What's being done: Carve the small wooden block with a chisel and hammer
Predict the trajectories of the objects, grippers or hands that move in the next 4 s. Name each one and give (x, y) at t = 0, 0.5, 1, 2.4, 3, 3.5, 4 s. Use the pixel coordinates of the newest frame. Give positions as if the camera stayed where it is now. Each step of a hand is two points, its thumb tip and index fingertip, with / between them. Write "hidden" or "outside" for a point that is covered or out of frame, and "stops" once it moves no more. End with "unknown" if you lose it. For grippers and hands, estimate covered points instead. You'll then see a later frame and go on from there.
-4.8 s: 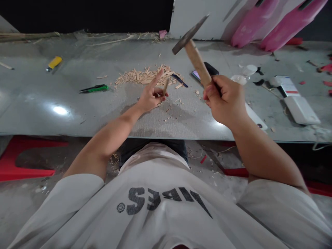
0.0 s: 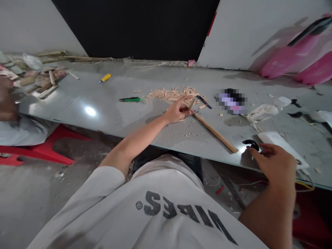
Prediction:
wooden-handled hammer: (213, 131) (206, 125) hidden (218, 111) (202, 119) stops
right hand: (250, 148)/(258, 148) (214, 135)/(217, 133) unknown

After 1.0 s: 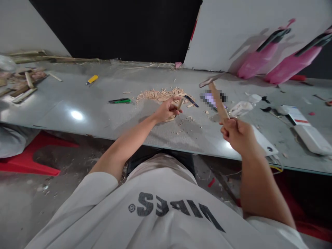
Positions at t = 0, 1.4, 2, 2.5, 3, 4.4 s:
wooden-handled hammer: hidden (204, 109) (191, 118) (191, 118) (191, 120) (192, 121)

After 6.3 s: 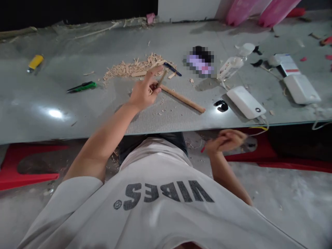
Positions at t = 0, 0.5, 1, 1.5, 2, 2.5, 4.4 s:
wooden-handled hammer: (181, 98) (181, 98) (181, 98) (181, 98) (181, 98) (175, 92) (166, 77)
small chisel: (161, 79) (159, 80) (159, 78) (156, 74) (156, 73) (158, 74) (158, 79)
left hand: (162, 86)/(163, 68) (160, 86)/(158, 66) (163, 85)/(159, 62) (161, 80)/(153, 60) (159, 79)/(151, 61) (160, 83)/(157, 67) (159, 86)/(160, 67)

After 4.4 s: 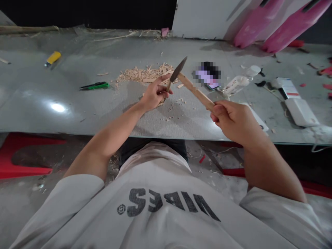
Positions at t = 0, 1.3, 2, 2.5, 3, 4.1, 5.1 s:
wooden-handled hammer: (195, 91) (219, 75) (212, 83) (202, 93) (202, 93) (212, 85) (198, 84)
right hand: (211, 103)/(211, 118) (226, 99)/(214, 112) (223, 104)/(213, 115) (216, 109)/(208, 120) (216, 111)/(210, 122) (218, 108)/(210, 118) (214, 99)/(208, 110)

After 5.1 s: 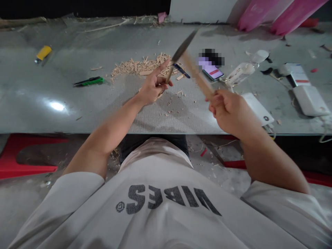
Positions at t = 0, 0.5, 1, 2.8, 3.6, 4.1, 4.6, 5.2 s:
wooden-handled hammer: (197, 73) (232, 42) (209, 57) (201, 69) (199, 75) (194, 87) (189, 99) (195, 105)
left hand: (169, 84)/(171, 63) (169, 85)/(172, 66) (170, 82)/(174, 66) (171, 81)/(173, 62) (176, 80)/(174, 58) (175, 81)/(173, 62) (173, 83)/(171, 66) (171, 85)/(170, 65)
right hand: (215, 89)/(209, 102) (226, 84)/(212, 98) (222, 84)/(212, 98) (211, 92)/(201, 102) (211, 94)/(203, 105) (204, 102)/(205, 106) (197, 108)/(197, 107) (203, 112)/(207, 109)

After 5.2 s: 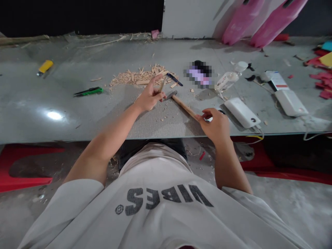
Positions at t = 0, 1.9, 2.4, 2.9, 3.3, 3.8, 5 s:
left hand: (166, 93)/(165, 75) (165, 93)/(163, 76) (165, 93)/(163, 75) (166, 93)/(164, 77) (162, 84)/(162, 79) (162, 83)/(164, 76) (159, 86)/(162, 74)

